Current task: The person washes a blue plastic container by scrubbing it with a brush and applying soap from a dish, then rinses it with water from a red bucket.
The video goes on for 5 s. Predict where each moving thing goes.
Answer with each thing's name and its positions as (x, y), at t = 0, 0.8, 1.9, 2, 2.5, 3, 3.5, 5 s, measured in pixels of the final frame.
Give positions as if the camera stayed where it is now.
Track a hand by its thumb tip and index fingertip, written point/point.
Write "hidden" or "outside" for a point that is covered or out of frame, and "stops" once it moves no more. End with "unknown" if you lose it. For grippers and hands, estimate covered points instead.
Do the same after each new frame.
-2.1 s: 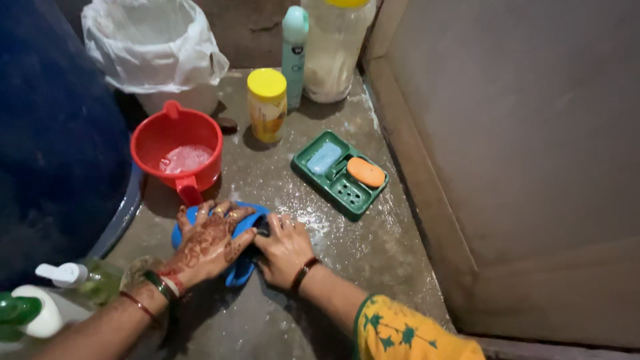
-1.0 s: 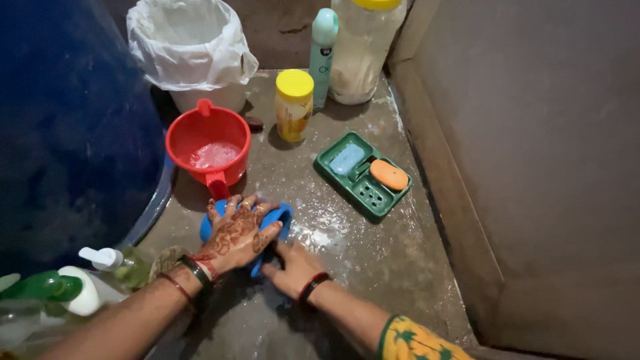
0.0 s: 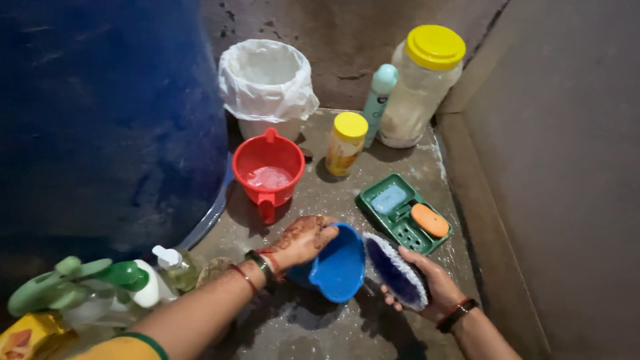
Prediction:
blue plastic mug: (328, 263) (332, 247) (325, 252) (330, 253) (337, 253) (333, 259) stops
oval scrub brush: (396, 271) (402, 226) (410, 239) (401, 245) (335, 287) (358, 274) (339, 279) (329, 290)
left hand: (335, 229)/(336, 223) (333, 215)/(326, 209) (328, 216)/(323, 208) (330, 222)/(329, 212) (336, 227)/(341, 217) (337, 231)/(344, 222) (331, 231)/(340, 225) (335, 238)/(346, 230)
right hand: (404, 249)/(382, 264) (398, 234)/(412, 215) (425, 218)/(407, 224) (408, 228)/(398, 242) (344, 291)/(336, 282) (352, 299)/(348, 273) (333, 292)/(337, 279) (330, 290)/(330, 286)

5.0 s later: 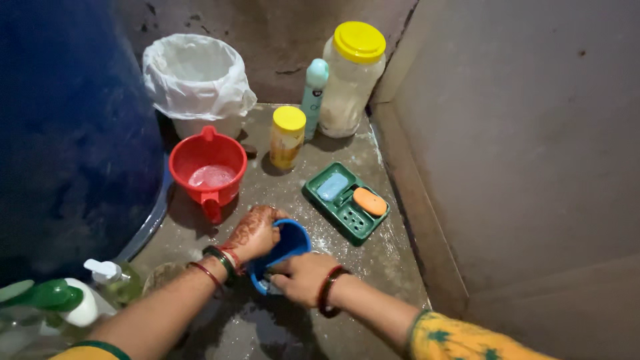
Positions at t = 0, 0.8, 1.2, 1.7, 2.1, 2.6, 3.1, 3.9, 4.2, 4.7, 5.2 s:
blue plastic mug: (278, 255) (279, 255) (277, 246) (276, 244) (284, 229) (275, 253) (281, 250) (278, 251) (280, 250) stops
oval scrub brush: (275, 280) (295, 273) (272, 272) (273, 269) (278, 248) (294, 246) (303, 245) (289, 272) (286, 273) (278, 273) (276, 267)
left hand: (278, 230)/(288, 221) (279, 230)/(290, 222) (264, 222)/(276, 213) (271, 214)/(278, 207) (281, 218)/(260, 188) (280, 218)/(288, 212) (292, 216)/(299, 210) stops
right hand: (276, 280)/(276, 276) (292, 297)/(286, 280) (270, 288)/(265, 272) (266, 286)/(272, 259) (267, 259)/(274, 249) (306, 275)/(285, 255) (306, 278)/(291, 252) (289, 290)/(282, 258) (285, 280)/(283, 259) (274, 280)/(280, 262) (275, 275)/(277, 256)

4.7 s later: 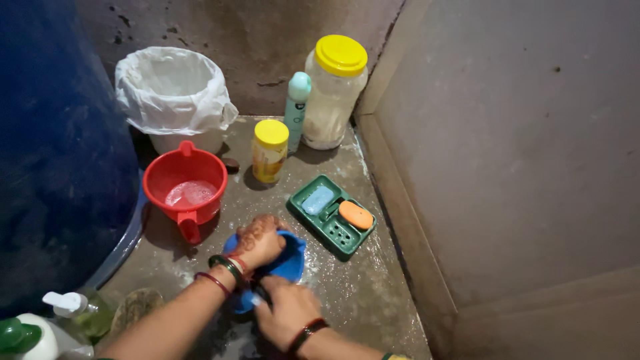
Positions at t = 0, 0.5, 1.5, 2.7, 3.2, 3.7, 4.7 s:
blue plastic mug: (265, 267) (267, 263) (268, 258) (252, 252) (254, 269) (244, 254) (258, 273)
oval scrub brush: (263, 293) (262, 286) (261, 285) (292, 265) (258, 271) (292, 225) (254, 279)
left hand: (278, 236)/(282, 229) (277, 232)/(282, 225) (279, 228)/(281, 219) (238, 209)/(243, 217) (260, 224)/(265, 228) (224, 211)/(229, 226) (268, 232)/(268, 233)
right hand: (259, 301)/(266, 280) (259, 296)/(262, 275) (258, 295)/(264, 271) (313, 256)/(294, 261) (256, 269)/(255, 251) (297, 231)/(292, 213) (263, 289)/(264, 282)

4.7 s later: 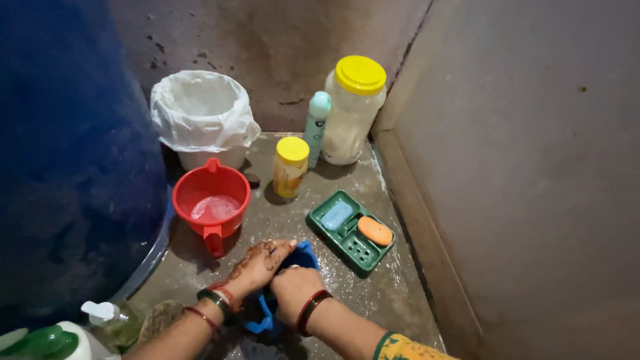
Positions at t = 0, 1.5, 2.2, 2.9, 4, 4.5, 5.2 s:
oval scrub brush: (276, 290) (322, 281) stops
left hand: (290, 244)/(289, 245) (258, 242)/(260, 244) (261, 249)/(266, 242) (271, 242)/(270, 253) (262, 254)/(269, 245) (267, 247)/(266, 254) (269, 242)/(270, 248)
right hand: (286, 301)/(286, 293) (257, 287)/(260, 276) (257, 252)/(255, 268) (246, 281)/(237, 263) (256, 296)/(255, 290) (250, 295)/(245, 282) (256, 288)/(260, 282)

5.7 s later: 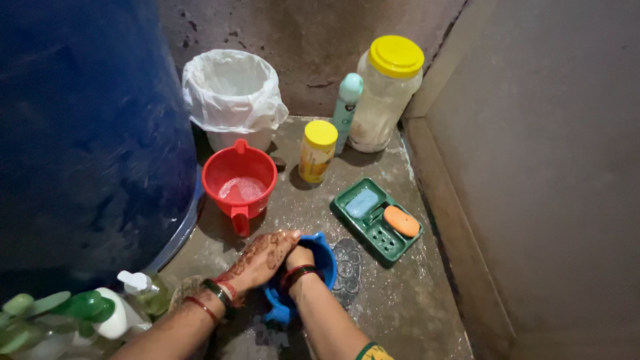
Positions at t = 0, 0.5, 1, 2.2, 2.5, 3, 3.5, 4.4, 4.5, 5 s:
blue plastic mug: (300, 273) (301, 270) (290, 270) (300, 268) (300, 265) (300, 267) (291, 260) (288, 254) (286, 252) (274, 254)
left hand: (293, 237)/(295, 242) (294, 231)/(293, 239) (282, 231)/(279, 244) (290, 227)/(291, 239) (300, 228)/(301, 228) (306, 231)/(305, 230) (288, 219)/(286, 221) (304, 301)/(284, 276) (299, 289)/(281, 265) (291, 292)/(280, 268)
right hand: (287, 237)/(277, 239) (273, 268)/(268, 254) (264, 255)/(258, 263) (337, 249)/(324, 250) (309, 329)/(292, 293) (303, 327)/(282, 290) (277, 255)/(274, 264) (319, 258)/(316, 242) (341, 247)/(336, 234) (332, 284)/(336, 252)

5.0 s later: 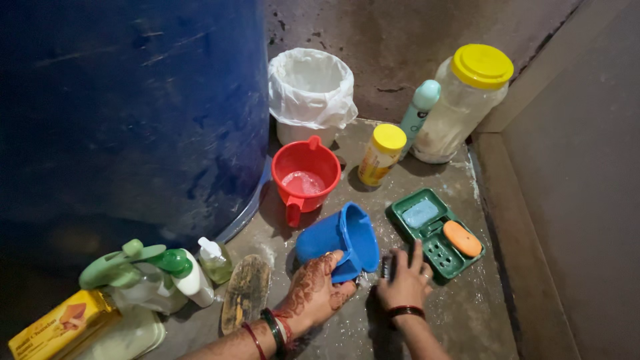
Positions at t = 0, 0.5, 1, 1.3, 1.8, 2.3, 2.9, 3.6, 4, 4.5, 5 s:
blue plastic mug: (340, 243) (341, 256) (318, 254) (314, 252) (316, 253) (315, 251) (337, 240) (335, 256) (342, 261) (337, 233) (327, 243)
oval scrub brush: (391, 272) (367, 232) (382, 228) (379, 220) (379, 221) (372, 217) (388, 258) (364, 233) (366, 227) (354, 248) (374, 221)
left hand: (354, 282)/(343, 257) (340, 239)/(337, 237) (327, 224)/(316, 217) (318, 210)/(313, 219) (320, 215)/(316, 218) (319, 215)/(313, 219) (317, 214)/(314, 219) (329, 236)/(325, 246) (331, 239)/(327, 244) (322, 213)/(319, 218) (321, 210)/(315, 213)
right hand: (384, 284)/(393, 253) (352, 233)/(359, 211) (341, 233)/(346, 211) (335, 217)/(340, 198) (338, 221)/(340, 201) (336, 219)/(338, 200) (368, 266)/(365, 245) (349, 260)/(355, 228) (351, 254)/(353, 221) (337, 271)/(348, 237) (337, 231)/(350, 208)

